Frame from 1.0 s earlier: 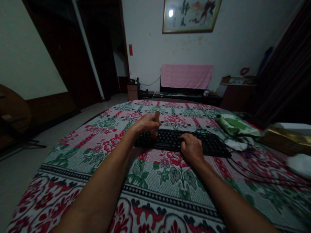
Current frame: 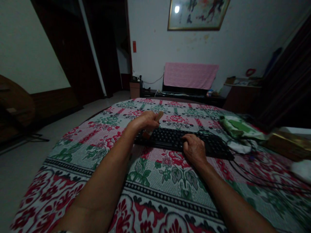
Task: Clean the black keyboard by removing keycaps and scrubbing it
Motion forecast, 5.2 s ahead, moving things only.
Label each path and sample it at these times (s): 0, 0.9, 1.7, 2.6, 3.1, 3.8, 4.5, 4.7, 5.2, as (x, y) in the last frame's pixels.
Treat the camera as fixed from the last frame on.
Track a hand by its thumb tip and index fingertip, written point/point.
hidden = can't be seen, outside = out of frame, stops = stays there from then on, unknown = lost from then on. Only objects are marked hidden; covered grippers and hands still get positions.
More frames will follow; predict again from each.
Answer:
small wooden-handled brush: (154, 124) (166, 124) (175, 126) (162, 134) (166, 132) (175, 134) (187, 130) (181, 132) (185, 132)
left hand: (155, 127)/(156, 128) (170, 126)/(173, 127) (155, 129)/(156, 127) (152, 129)/(155, 128) (153, 130)/(156, 128) (152, 129)/(155, 127) (161, 130)/(162, 129) (161, 130)/(162, 128) (165, 131)/(166, 127)
right hand: (187, 142)/(182, 139) (165, 135)/(162, 129) (169, 127)/(167, 129) (158, 137)/(154, 137) (162, 134)/(158, 135) (172, 139)/(169, 141) (183, 133)/(184, 137) (178, 133)/(178, 138) (181, 134)/(181, 139)

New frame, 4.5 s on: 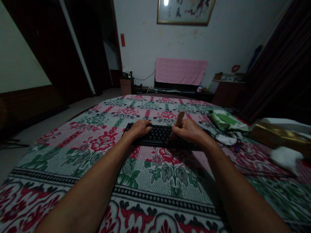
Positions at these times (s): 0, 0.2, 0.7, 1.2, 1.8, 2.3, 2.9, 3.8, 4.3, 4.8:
small wooden-handled brush: (177, 126) (171, 128) (174, 128) (173, 128) (176, 129) (179, 129) (176, 129) (186, 127) (188, 125) (183, 126)
left hand: (151, 127)/(153, 126) (151, 127)/(153, 125) (155, 128)/(156, 124) (158, 130)/(159, 127) (160, 131)/(157, 128) (159, 132)/(155, 127) stops
right hand: (173, 129)/(174, 133) (167, 129)/(168, 134) (170, 130)/(171, 135) (170, 129)/(171, 135) (172, 129)/(173, 135) (175, 134)/(173, 135) (173, 134)/(169, 136) (182, 136)/(180, 136) (184, 133)/(183, 133) (179, 131)/(177, 133)

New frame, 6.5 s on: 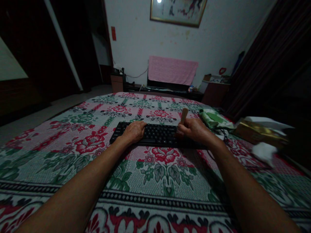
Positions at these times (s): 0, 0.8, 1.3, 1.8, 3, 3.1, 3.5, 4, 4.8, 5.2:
small wooden-handled brush: (182, 123) (168, 123) (176, 122) (180, 121) (160, 119) (156, 121) (167, 121) (158, 123) (157, 122) (151, 122)
left hand: (145, 128)/(147, 127) (145, 128)/(147, 126) (144, 127)/(147, 127) (145, 128)/(147, 127) (143, 127)/(143, 125) (142, 126)/(143, 125) (141, 126)/(143, 126) (137, 126)/(142, 125) (134, 124)/(136, 123) (135, 124)/(136, 123)
right hand: (179, 125)/(180, 130) (165, 123)/(163, 126) (172, 121)/(172, 129) (176, 120)/(175, 128) (158, 118)/(157, 125) (153, 119)/(153, 127) (165, 119)/(166, 126) (155, 122)/(154, 128) (155, 121)/(154, 127) (149, 120)/(146, 125)

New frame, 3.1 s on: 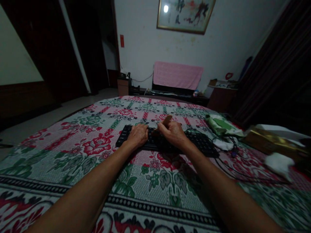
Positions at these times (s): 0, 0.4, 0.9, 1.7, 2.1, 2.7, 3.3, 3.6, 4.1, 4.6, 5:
small wooden-handled brush: (162, 126) (174, 125) (164, 127) (164, 127) (157, 126) (166, 124) (173, 124) (183, 124) (189, 123) (179, 125) (181, 124)
left hand: (148, 130)/(148, 129) (147, 130)/(148, 129) (143, 130)/(147, 128) (140, 127)/(141, 126) stops
right hand: (160, 123)/(160, 131) (172, 123)/(172, 130) (162, 126)/(161, 132) (161, 126)/(160, 132) (156, 124)/(153, 129) (166, 122)/(164, 127) (172, 122)/(171, 128) (182, 122)/(183, 126) (186, 121)/(187, 125) (177, 124)/(178, 129) (181, 122)/(180, 127)

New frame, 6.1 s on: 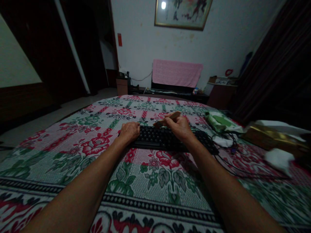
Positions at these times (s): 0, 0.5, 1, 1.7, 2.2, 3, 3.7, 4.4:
small wooden-handled brush: (167, 120) (173, 120) (180, 123) (180, 118) (158, 121) (174, 121) (171, 120) (180, 120)
left hand: (139, 127)/(139, 127) (139, 126)/(139, 126) (139, 126)/(140, 126) (139, 126)/(139, 126) (139, 126)/(139, 127) (139, 126)/(139, 126) (147, 127)/(148, 126) (152, 130)/(152, 129)
right hand: (166, 118)/(164, 118) (173, 118)/(171, 122) (179, 120)/(178, 122) (178, 114)/(177, 118) (156, 118)/(155, 121) (173, 117)/(171, 122) (172, 116)/(169, 121) (180, 115)/(177, 121)

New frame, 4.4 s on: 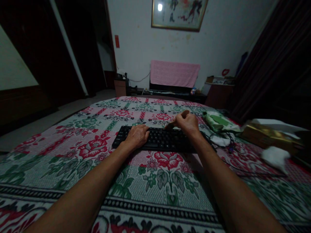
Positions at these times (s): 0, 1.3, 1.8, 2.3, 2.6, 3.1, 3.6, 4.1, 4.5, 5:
small wooden-handled brush: (177, 120) (181, 121) (187, 121) (190, 122) (189, 119) (185, 120) (190, 124) (196, 125) (185, 126) (189, 124)
left hand: (149, 131)/(149, 130) (149, 131)/(149, 131) (149, 131)/(149, 131) (149, 132)/(149, 131) (149, 131)/(149, 131) (149, 131)/(149, 130) (150, 131)/(149, 131) (161, 139)/(158, 134) stops
right hand: (177, 116)/(174, 121) (180, 117)/(180, 120) (186, 117)/(186, 119) (189, 117)/(190, 120) (190, 115)/(188, 118) (187, 116)/(184, 119) (192, 120)/(190, 123) (196, 120)/(195, 123) (185, 122)/(184, 126) (190, 120)/(188, 124)

